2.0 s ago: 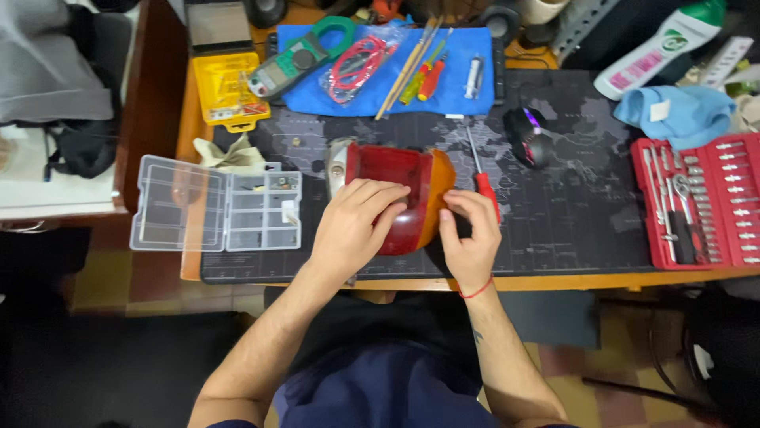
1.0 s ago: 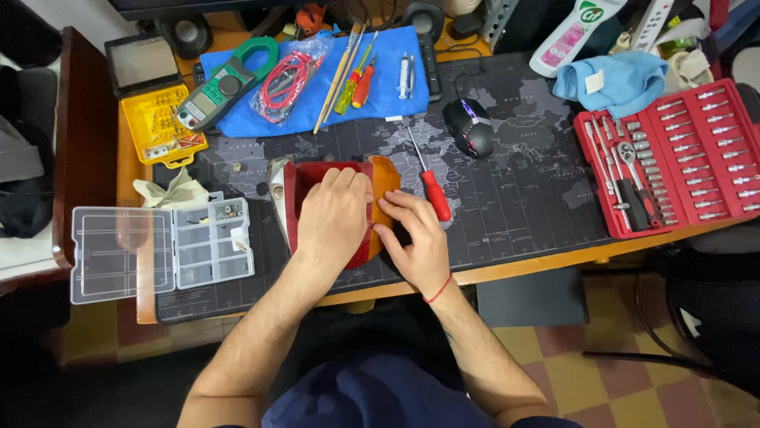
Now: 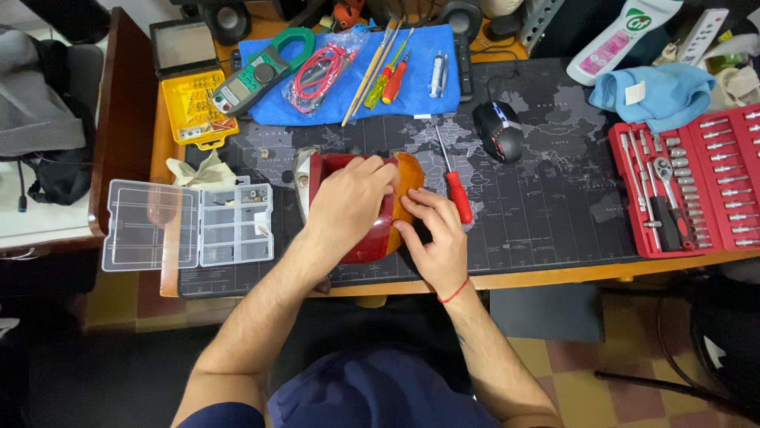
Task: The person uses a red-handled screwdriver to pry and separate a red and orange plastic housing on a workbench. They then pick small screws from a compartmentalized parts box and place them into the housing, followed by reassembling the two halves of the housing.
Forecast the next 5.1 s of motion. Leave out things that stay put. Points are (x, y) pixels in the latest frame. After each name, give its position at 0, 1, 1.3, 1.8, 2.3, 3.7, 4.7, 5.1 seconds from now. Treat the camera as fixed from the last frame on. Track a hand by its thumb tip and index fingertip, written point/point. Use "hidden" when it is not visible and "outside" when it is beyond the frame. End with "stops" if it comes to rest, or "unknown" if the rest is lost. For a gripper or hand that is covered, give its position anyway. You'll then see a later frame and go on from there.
small metal screw: hidden hidden hidden hidden (368, 213) (320, 220) (335, 228) (333, 222)
left hand: (395, 185)/(387, 187) (388, 194)/(387, 196) (381, 197)/(384, 200) (360, 189)/(370, 190) (358, 209)/(363, 209) (288, 176)/(285, 171) (328, 214)/(327, 204) (332, 222)/(332, 215)
right hand: (394, 220)/(403, 199) (379, 234)/(400, 199) (376, 235)/(400, 200) (376, 235)/(398, 199) (372, 214)/(376, 203) (326, 220)/(332, 219) (337, 231)/(344, 233) (329, 233)/(340, 232)

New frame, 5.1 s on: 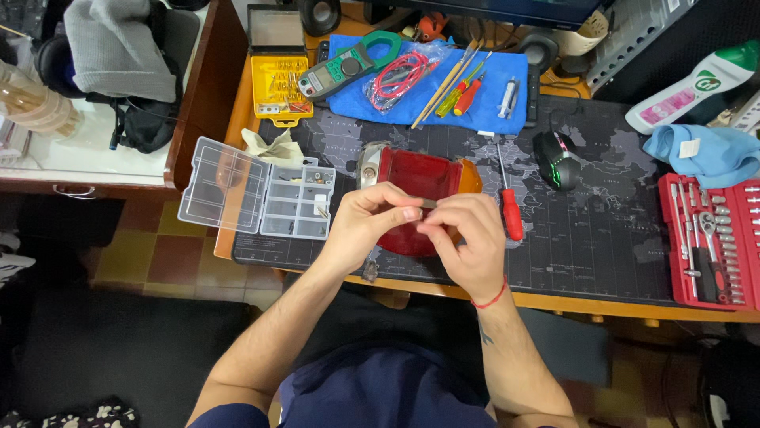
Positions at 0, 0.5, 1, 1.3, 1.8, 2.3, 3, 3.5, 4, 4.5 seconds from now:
left hand: (420, 211)/(420, 205) (425, 229)/(426, 211) (420, 249)/(418, 240) (414, 260)/(415, 247) (416, 265)/(410, 239) (419, 212)/(423, 211) (360, 160)/(371, 167) (304, 146)/(314, 134) (413, 230)/(423, 194) (419, 247)/(434, 176)
right hand: (419, 220)/(428, 221) (426, 212)/(438, 211) (412, 249)/(424, 239) (406, 257)/(415, 240) (405, 264)/(413, 257) (423, 211)/(420, 222) (433, 216)/(420, 207) (472, 212)/(459, 208) (470, 224)/(482, 196) (458, 227)/(477, 190)

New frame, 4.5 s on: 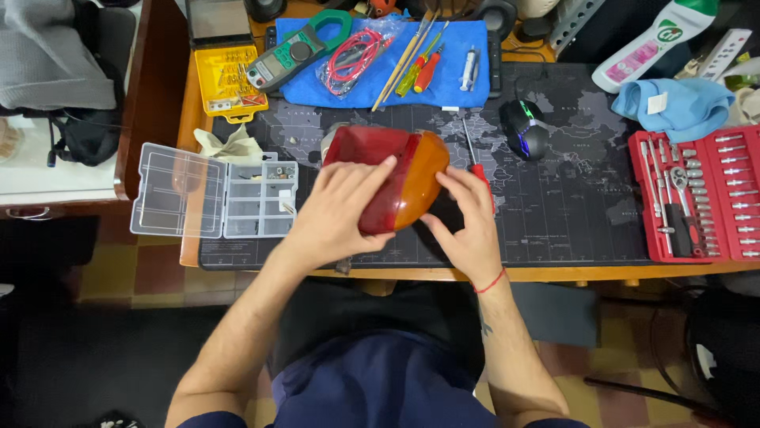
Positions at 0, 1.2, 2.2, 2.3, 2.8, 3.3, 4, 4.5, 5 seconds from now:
red tail light housing: (367, 178) (359, 180) (358, 181) (359, 180) (356, 172) (365, 179) (360, 195) (356, 197) (353, 197)
orange plastic lens cover: (420, 180) (402, 198) (403, 203) (404, 202) (412, 179) (431, 172) (426, 181) (425, 181) (419, 186)
left hand: (387, 236)/(392, 162) (370, 243)/(369, 144) (372, 245)/(373, 147) (372, 245)/(375, 150) (378, 236)/(382, 171) (395, 229)/(409, 210) (372, 181)/(362, 138) (356, 177)/(360, 164) (352, 181)/(355, 170)
right hand: (425, 212)/(439, 172) (407, 227)/(403, 170) (407, 231)/(403, 173) (405, 231)/(404, 172) (420, 210)/(443, 145) (409, 195)/(450, 149) (400, 221)/(446, 147) (407, 208)/(450, 145) (404, 211)/(444, 149)

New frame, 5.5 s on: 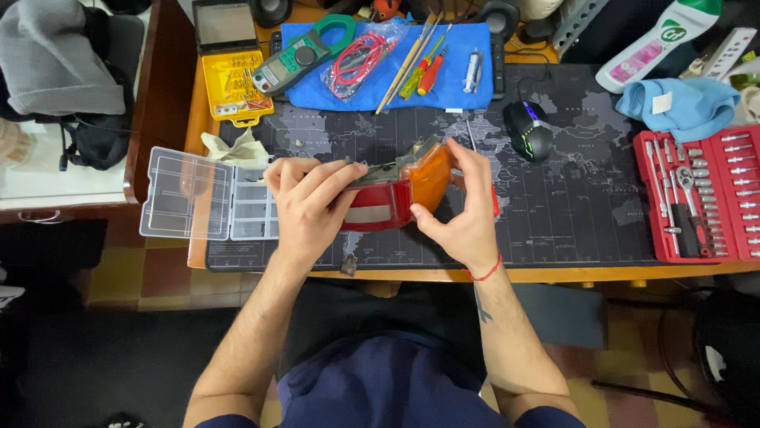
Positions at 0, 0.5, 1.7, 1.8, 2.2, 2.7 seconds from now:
red tail light housing: (362, 195) (361, 193) (367, 172) stops
orange plastic lens cover: (430, 178) (429, 174) (449, 182) (455, 182) (469, 188) (460, 194)
left hand: (357, 177)/(361, 165) (359, 174)/(361, 162) (355, 150)/(351, 127) (358, 146)/(356, 120) (364, 135)/(364, 110) (365, 132)/(368, 113)
right hand: (410, 205)/(451, 140) (410, 202)/(447, 139) (458, 183)/(474, 130) (473, 179)/(473, 133) (494, 172)/(468, 144) (475, 180)/(484, 145)

